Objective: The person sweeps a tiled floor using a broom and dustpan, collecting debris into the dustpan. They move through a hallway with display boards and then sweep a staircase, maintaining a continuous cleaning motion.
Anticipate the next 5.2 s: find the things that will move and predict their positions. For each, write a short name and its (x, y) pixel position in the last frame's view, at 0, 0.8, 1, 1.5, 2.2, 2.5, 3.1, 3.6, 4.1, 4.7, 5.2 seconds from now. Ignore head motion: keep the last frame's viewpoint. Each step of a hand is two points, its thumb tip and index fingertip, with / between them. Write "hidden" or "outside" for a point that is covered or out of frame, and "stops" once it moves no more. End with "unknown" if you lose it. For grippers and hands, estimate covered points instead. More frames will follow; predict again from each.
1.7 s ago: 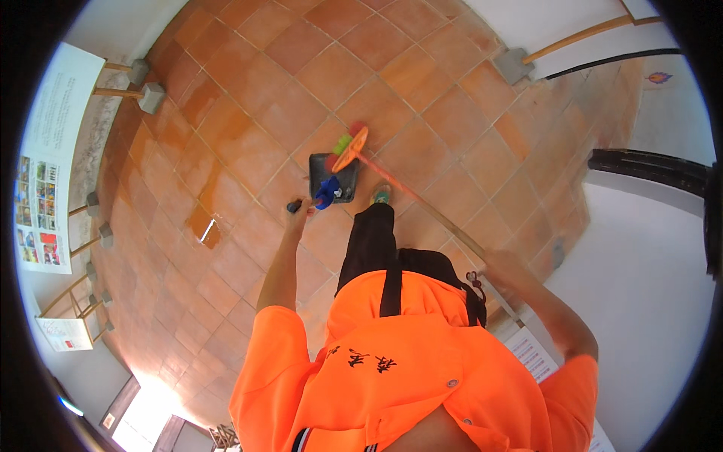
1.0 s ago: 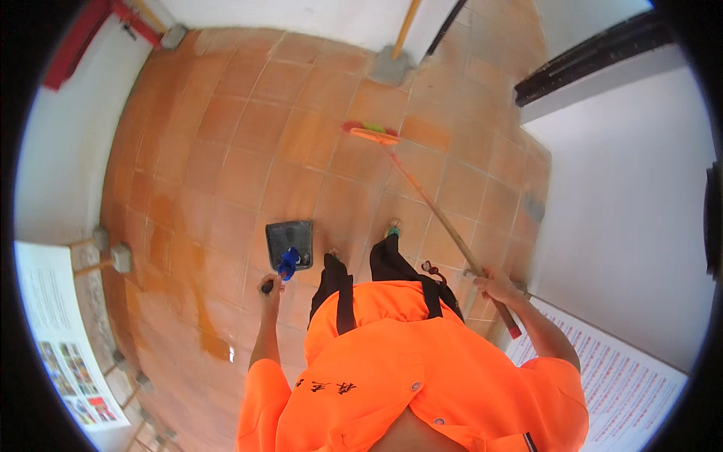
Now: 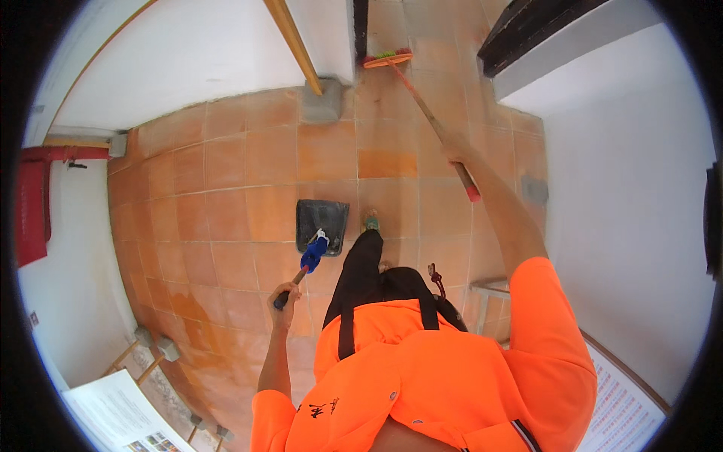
long-handled broom with orange head: (427, 113) (510, 193) (500, 188) (472, 254) (429, 306) (473, 268) (370, 255) (196, 215) (136, 141) (165, 113) (235, 208)
dark long-handled dustpan with blue joint: (317, 238) (373, 210) (377, 216) (377, 223) (338, 255) (320, 268) (266, 300) (234, 291) (183, 254) (143, 210) (135, 194)
left hand: (309, 289)/(308, 289) (349, 246)/(347, 248) (355, 244)/(352, 246) (356, 248)/(354, 250) (327, 267)/(325, 269) (306, 288)/(304, 290) (263, 326)/(263, 327) (235, 320)/(236, 322) (188, 296)/(190, 297) (138, 259)/(138, 262) (125, 221)/(126, 224)
right hand: (456, 154)/(459, 158) (537, 254)/(539, 256) (515, 256)/(517, 255) (522, 309)/(523, 309) (484, 353)/(488, 350) (501, 330)/(506, 328) (371, 257)/(378, 257) (201, 210)/(204, 209) (153, 137)/(156, 136) (192, 101)/(200, 98) (231, 291)/(236, 317)

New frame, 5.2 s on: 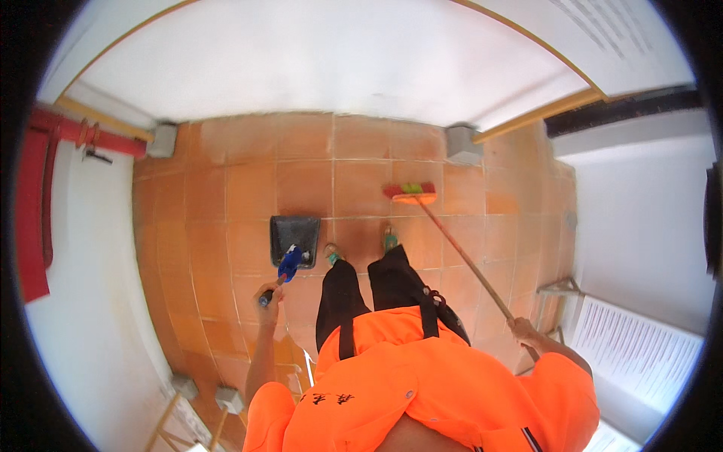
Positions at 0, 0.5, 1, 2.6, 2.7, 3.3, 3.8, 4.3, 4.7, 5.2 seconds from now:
long-handled broom with orange head: (469, 263) (468, 204) (489, 337) (518, 331) (495, 357) (546, 367) (534, 382) (609, 326) (640, 282) (646, 188)
dark long-handled dustpan with blue joint: (293, 251) (299, 248) (397, 303) (463, 300) (460, 298) (498, 311) (541, 309) (574, 253) (599, 213) (611, 196)
left hand: (278, 289)/(277, 292) (257, 301)/(255, 304) (350, 344)/(345, 342) (449, 309)/(445, 311) (446, 307)/(441, 309) (485, 322)/(482, 319) (535, 315)/(530, 314) (569, 256)/(566, 258) (594, 225)/(594, 227) (617, 198)/(615, 198)
right hand: (508, 315)/(513, 328) (485, 269)/(487, 278) (512, 397)/(512, 400) (505, 387)/(504, 389) (493, 417)/(492, 419) (528, 418)/(528, 421) (533, 439)/(533, 440) (598, 359)/(600, 364) (638, 297)/(641, 303) (644, 207)/(643, 211)

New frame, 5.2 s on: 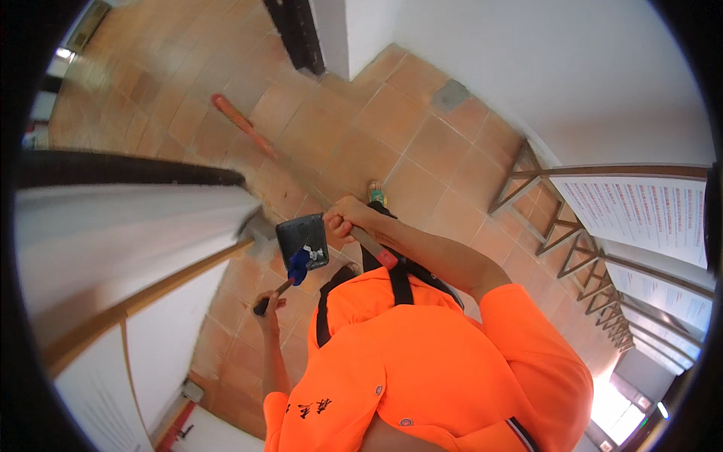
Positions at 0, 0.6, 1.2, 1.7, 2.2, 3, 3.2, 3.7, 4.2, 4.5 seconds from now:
long-handled broom with orange head: (303, 183) (336, 75) (236, 10) outside (155, 6) (115, 17) (103, 21) (108, 18) (92, 30) (113, 20)
dark long-handled dustpan with blue joint: (300, 251) (264, 132) (217, 66) (153, 47) (114, 85) (82, 83) (77, 81) (71, 82) (65, 88) (81, 71)
left hand: (276, 294)/(276, 295) (239, 183)/(239, 185) (199, 93)/(200, 95) (135, 67)/(136, 69) (107, 98)/(108, 100) (71, 98)/(71, 99) (66, 97)/(67, 98) (70, 84)/(69, 86) (67, 86)/(68, 86) (79, 73)/(80, 73)
right hand: (333, 210)/(339, 215) (365, 104)/(375, 101) (259, 13)/(266, 7) outside (155, 5)/outside (114, 17)/(115, 15) (104, 18)/(105, 17) (101, 33)/(100, 32) (81, 49)/(82, 48) (104, 23)/(105, 23)

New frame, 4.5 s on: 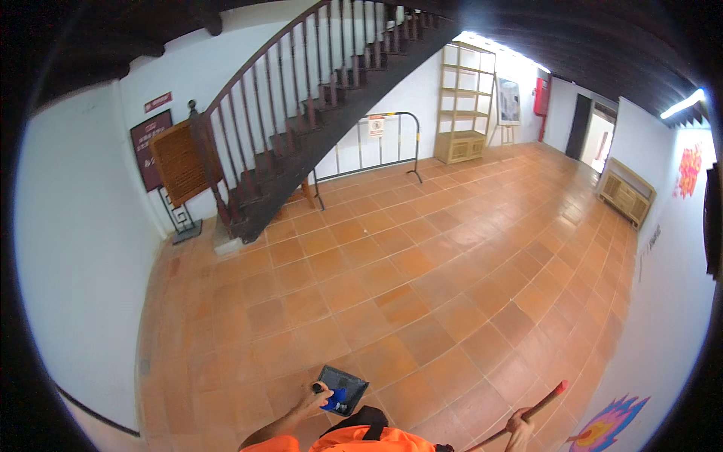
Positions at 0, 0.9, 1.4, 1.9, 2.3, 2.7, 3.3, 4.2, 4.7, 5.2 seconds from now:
long-handled broom with orange head: (505, 431) (583, 400) (592, 365) (619, 291) (623, 308) (598, 299) (640, 292) (650, 274) (642, 283) (642, 302)
dark long-handled dustpan with blue joint: (339, 392) (512, 303) (553, 287) (571, 277) (577, 273) (573, 276) (591, 269) (618, 262) (622, 270) (616, 289)
left hand: (335, 389)/(331, 391) (489, 292)/(488, 293) (534, 264)/(533, 264) (558, 263)/(557, 262) (566, 267)/(565, 266) (566, 272)/(565, 271) (582, 257)/(581, 256) (610, 254)/(610, 253) (616, 266)/(615, 265) (612, 287)/(612, 286)
right hand: (526, 395)/(525, 399) (588, 411)/(588, 415) (590, 359)/(590, 360) (619, 292)/(620, 296) (619, 311)/(621, 310) (606, 303)/(605, 305) (639, 296)/(640, 297) (649, 276)/(651, 277) (641, 289)/(642, 290) (653, 307)/(654, 309)

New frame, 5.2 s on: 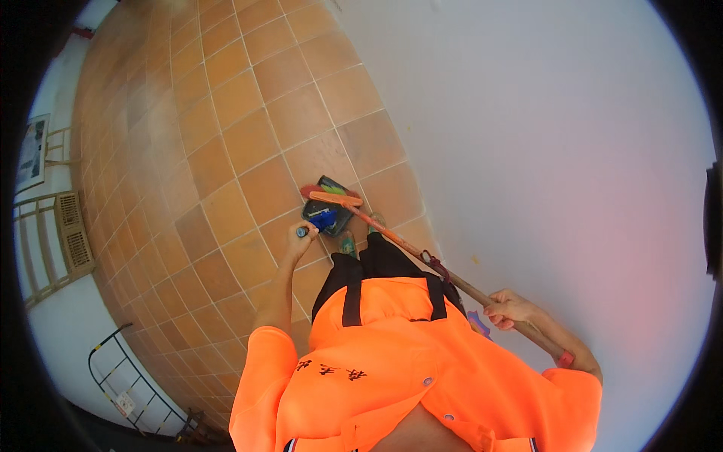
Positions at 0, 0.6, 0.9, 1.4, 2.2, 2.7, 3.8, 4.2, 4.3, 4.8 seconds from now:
long-handled broom with orange head: (435, 267) (454, 163) (472, 140) (379, 42) outside outside outside outside stops
dark long-handled dustpan with blue joint: (328, 212) (293, 219) (289, 248) (310, 223) (194, 119) (137, 54) (136, 8) outside outside outside
left hand: (316, 230)/(313, 234) (291, 240)/(290, 245) (303, 252)/(305, 258) (314, 220)/(317, 226) (179, 143)/(182, 149) (126, 71)/(130, 74) (125, 18)/(126, 20) (127, 8)/(127, 10) (128, 7)/(128, 8) (133, 1)/(133, 3)
right hand: (485, 310)/(491, 310) (475, 161)/(486, 165) (467, 112)/(473, 112) (324, 59)/(331, 54) outside outside outside outside outside outside

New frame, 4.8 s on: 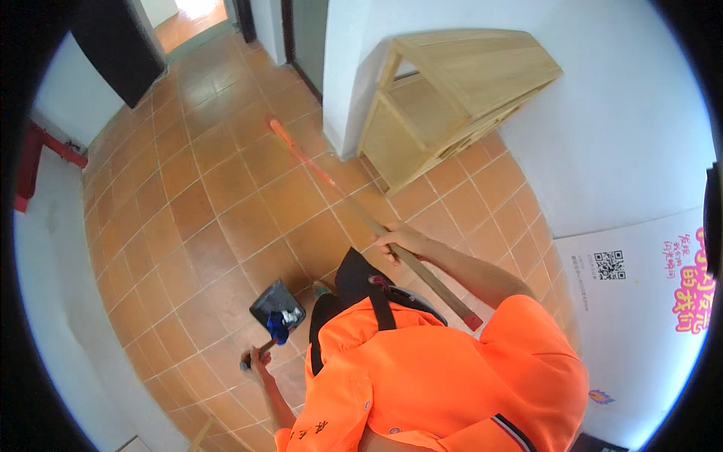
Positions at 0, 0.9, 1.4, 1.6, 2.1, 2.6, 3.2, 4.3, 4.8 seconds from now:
long-handled broom with orange head: (367, 220) (351, 184) (378, 230) (391, 215) (355, 237) (363, 226) (422, 264) (383, 246) (355, 157)
dark long-handled dustpan with blue joint: (277, 315) (226, 238) (242, 189) (266, 168) (301, 172) (300, 174) (306, 174) (345, 170) (279, 170)
left hand: (253, 348)/(255, 352) (191, 263)/(193, 268) (217, 213)/(216, 215) (248, 191)/(247, 191) (294, 183)/(289, 183) (288, 189)/(285, 190) (281, 186)/(278, 186) (324, 175)/(321, 175) (264, 190)/(262, 194)
right hand: (381, 245)/(381, 243) (374, 210)/(387, 217) (403, 263)/(413, 270) (408, 249)/(416, 251) (384, 281)/(389, 287) (385, 262)/(391, 265) (438, 305)/(441, 309) (397, 310)/(402, 313) (400, 212)/(407, 215)

